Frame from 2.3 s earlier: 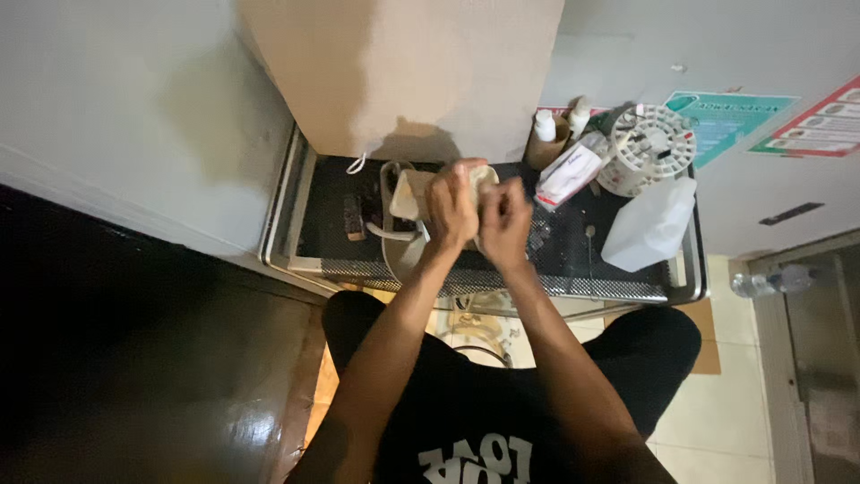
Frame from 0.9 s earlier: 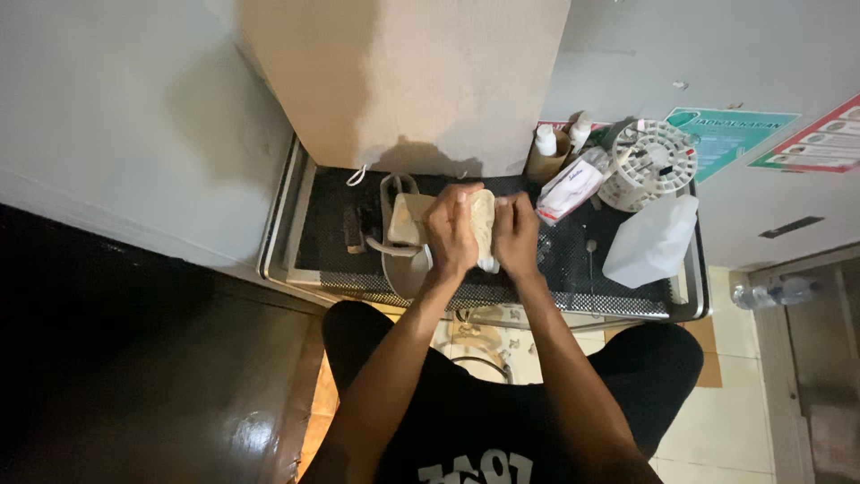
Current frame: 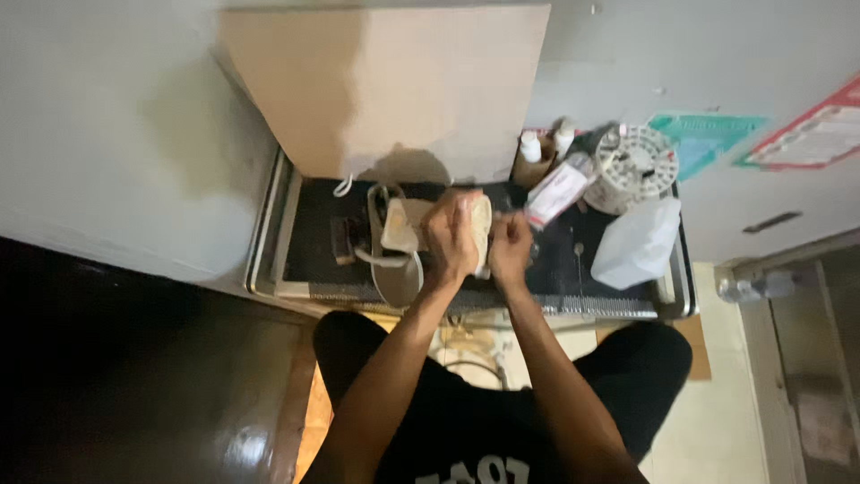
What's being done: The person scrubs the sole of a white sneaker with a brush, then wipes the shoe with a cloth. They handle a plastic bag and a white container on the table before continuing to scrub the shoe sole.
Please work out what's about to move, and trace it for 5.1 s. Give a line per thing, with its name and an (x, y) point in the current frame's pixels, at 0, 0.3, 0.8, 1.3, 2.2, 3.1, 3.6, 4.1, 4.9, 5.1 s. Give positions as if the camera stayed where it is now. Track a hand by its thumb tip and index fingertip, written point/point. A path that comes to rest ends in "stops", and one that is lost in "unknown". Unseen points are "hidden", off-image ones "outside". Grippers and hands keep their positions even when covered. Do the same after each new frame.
small white cleaning cloth: (488, 263) (481, 257) (479, 247) (481, 252) (469, 249) (477, 260) (481, 262) (471, 256) stops
left hand: (460, 199)/(481, 196) (431, 202)/(457, 197) (434, 207)/(460, 200) (440, 211)/(460, 205) (426, 211)/(453, 205) (436, 201)/(457, 196) (436, 199)/(455, 197) (429, 201)/(452, 196) (442, 188)/(465, 187) (444, 187)/(466, 185)
right hand: (501, 217)/(498, 226) (493, 233)/(492, 243) (489, 229)/(486, 237) (498, 234)/(495, 241) (478, 231)/(476, 242) (487, 233)/(482, 234) (487, 238)/(484, 239) (471, 228)/(471, 234) (476, 223)/(472, 227) (485, 237)/(480, 246)

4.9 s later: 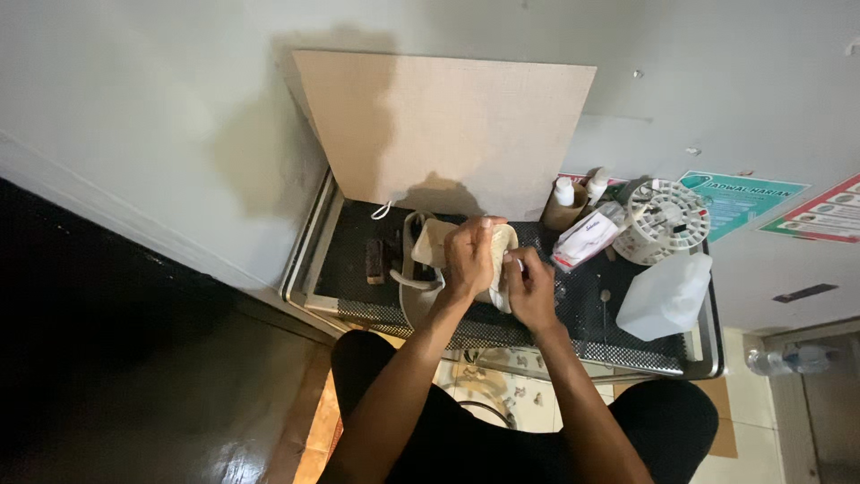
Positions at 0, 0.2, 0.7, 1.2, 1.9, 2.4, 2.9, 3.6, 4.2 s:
small white cleaning cloth: (505, 285) (508, 288) (512, 291) (519, 285) (519, 254) (513, 271) (508, 284) (509, 282) (511, 291)
left hand: (484, 220)/(505, 221) (486, 219)/(506, 220) (510, 220)/(527, 222) (514, 220)/(529, 224) (502, 228)/(519, 227) (497, 229)/(515, 227) (489, 225)/(507, 225) (489, 209)/(510, 212) (509, 220)/(511, 221)
right hand: (510, 257)/(506, 260) (517, 272)/(511, 280) (526, 259)/(522, 261) (530, 264)/(528, 266) (516, 254)/(519, 259) (521, 260)/(515, 278) (518, 262)/(512, 277) (511, 287)/(507, 287) (522, 278)/(519, 289)

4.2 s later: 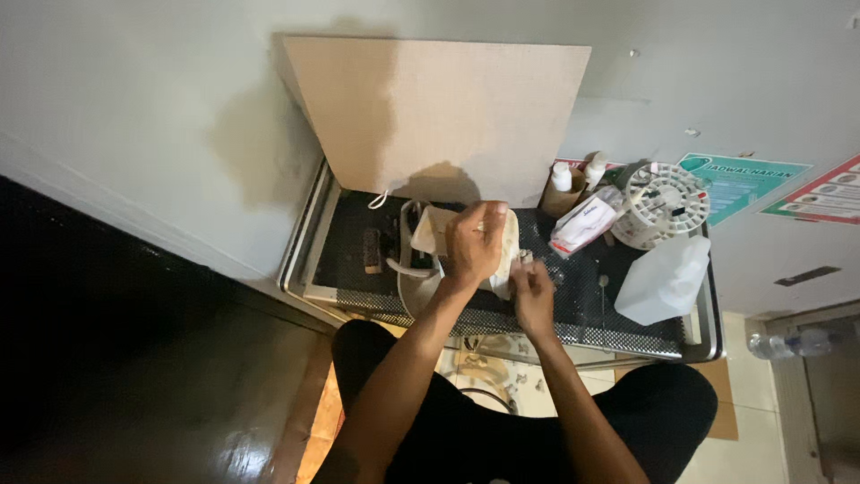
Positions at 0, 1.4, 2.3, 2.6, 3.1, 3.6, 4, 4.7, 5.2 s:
small white cleaning cloth: (508, 278) (508, 276) (511, 284) (508, 281) (507, 270) (512, 244) (507, 233) (507, 280) (511, 282)
left hand: (503, 206)/(505, 207) (492, 218)/(494, 218) (496, 221)/(497, 219) (490, 202)/(489, 205) (492, 210)/(505, 208) (494, 212)/(524, 215) (491, 200)/(529, 216) (474, 215)/(511, 217) (494, 215)/(506, 212)
right hand: (519, 265)/(517, 276) (518, 253)/(516, 265) (521, 275)/(520, 286) (514, 286)/(512, 293) (514, 266)/(511, 276) (509, 244)/(516, 240) (502, 240)/(500, 246) (520, 270)/(523, 277) (521, 278)/(522, 279)

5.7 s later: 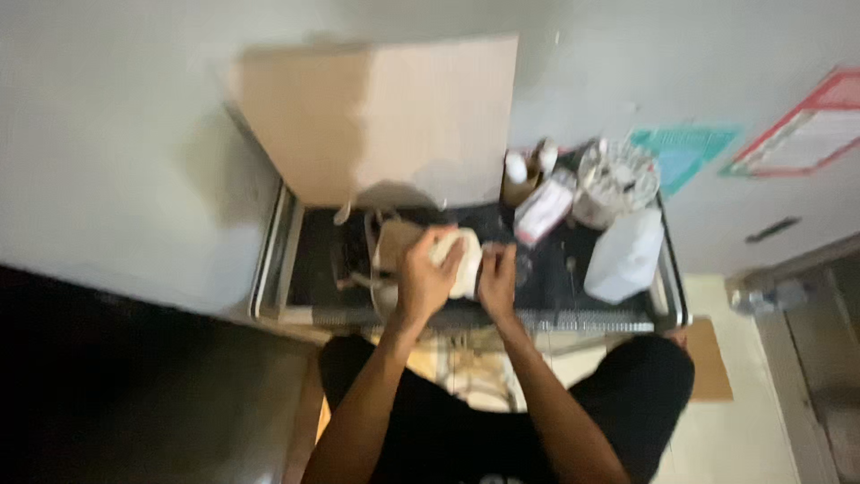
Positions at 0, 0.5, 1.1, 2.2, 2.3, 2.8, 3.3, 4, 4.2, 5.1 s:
small white cleaning cloth: (480, 266) (474, 273) (478, 267) (456, 251) (472, 257) (470, 264) (479, 280) (480, 271) (487, 279) (479, 277)
left hand: (462, 242)/(455, 234) (463, 245)/(462, 228) (466, 242)/(467, 226) (432, 229)/(450, 227) (431, 235)/(450, 232) (437, 247)/(463, 238) (442, 250)/(462, 244) (449, 243)/(467, 239) (447, 244)/(467, 241) (436, 248)/(449, 243)
right hand: (487, 250)/(488, 253) (484, 245)/(482, 250) (490, 237)/(486, 240) (457, 254)/(457, 262) (481, 238)/(477, 243) (471, 262)/(470, 263) (489, 245)/(486, 255) (491, 246)/(487, 251) (497, 261)/(494, 264) (488, 259)/(486, 266)

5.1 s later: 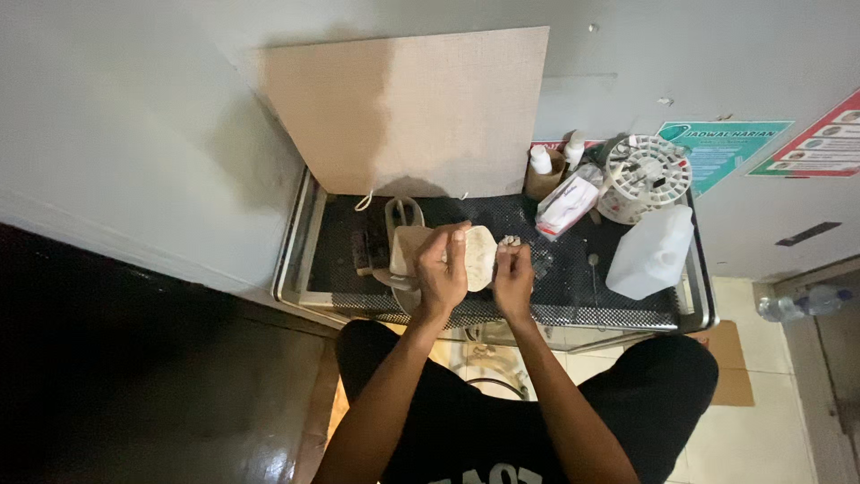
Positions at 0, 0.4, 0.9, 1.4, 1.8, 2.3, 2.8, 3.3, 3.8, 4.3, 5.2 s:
beige shoe with white sole: (460, 257) (459, 266) (493, 281) (489, 295) (500, 272) (486, 251) (476, 275) (465, 272) (480, 264) (489, 272) (486, 289)
small white cleaning cloth: (496, 265) (505, 265) (514, 242) (486, 280) (514, 270) (495, 268) (490, 267) (486, 285) (511, 234) (470, 275) (480, 221)
left hand: (457, 233)/(469, 228) (472, 310)/(464, 234) (516, 316)/(470, 279) (464, 262)/(470, 250) (498, 254)/(492, 237) (487, 248)/(467, 217) (467, 254)/(456, 258) (464, 258)/(445, 260) (480, 248)/(463, 249) (470, 240)/(462, 240) (483, 245)/(472, 243)
right hand: (506, 248)/(504, 255) (504, 265)/(507, 258) (538, 232)/(538, 228) (496, 275)/(504, 260) (510, 277)/(515, 264) (500, 272)/(498, 275) (498, 264)/(490, 255) (489, 284)/(480, 287) (524, 234)/(516, 235) (478, 282)/(480, 288) (481, 220)/(488, 225)

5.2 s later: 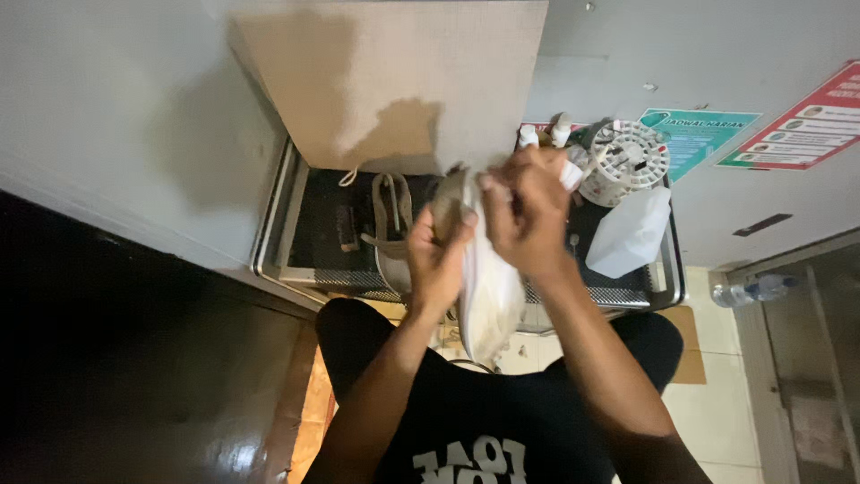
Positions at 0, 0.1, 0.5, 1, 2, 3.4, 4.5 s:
beige shoe with white sole: (484, 255) (470, 240) (474, 245) (475, 246) (462, 236) (448, 227) (481, 231)
small white cleaning cloth: (484, 184) (459, 224) (478, 208) (482, 206) (460, 236) (458, 298) (531, 235)
left hand: (482, 211)/(470, 209) (447, 196)/(443, 198) (461, 207)/(453, 206) (463, 204)/(453, 207) (446, 192)/(442, 197) (430, 175)/(398, 170) (474, 194)/(441, 184)
right hand: (486, 182)/(490, 188) (465, 229)/(476, 237) (479, 203)/(485, 214) (487, 209)/(485, 218) (455, 234)/(461, 241) (452, 298)/(453, 300) (525, 232)/(531, 227)

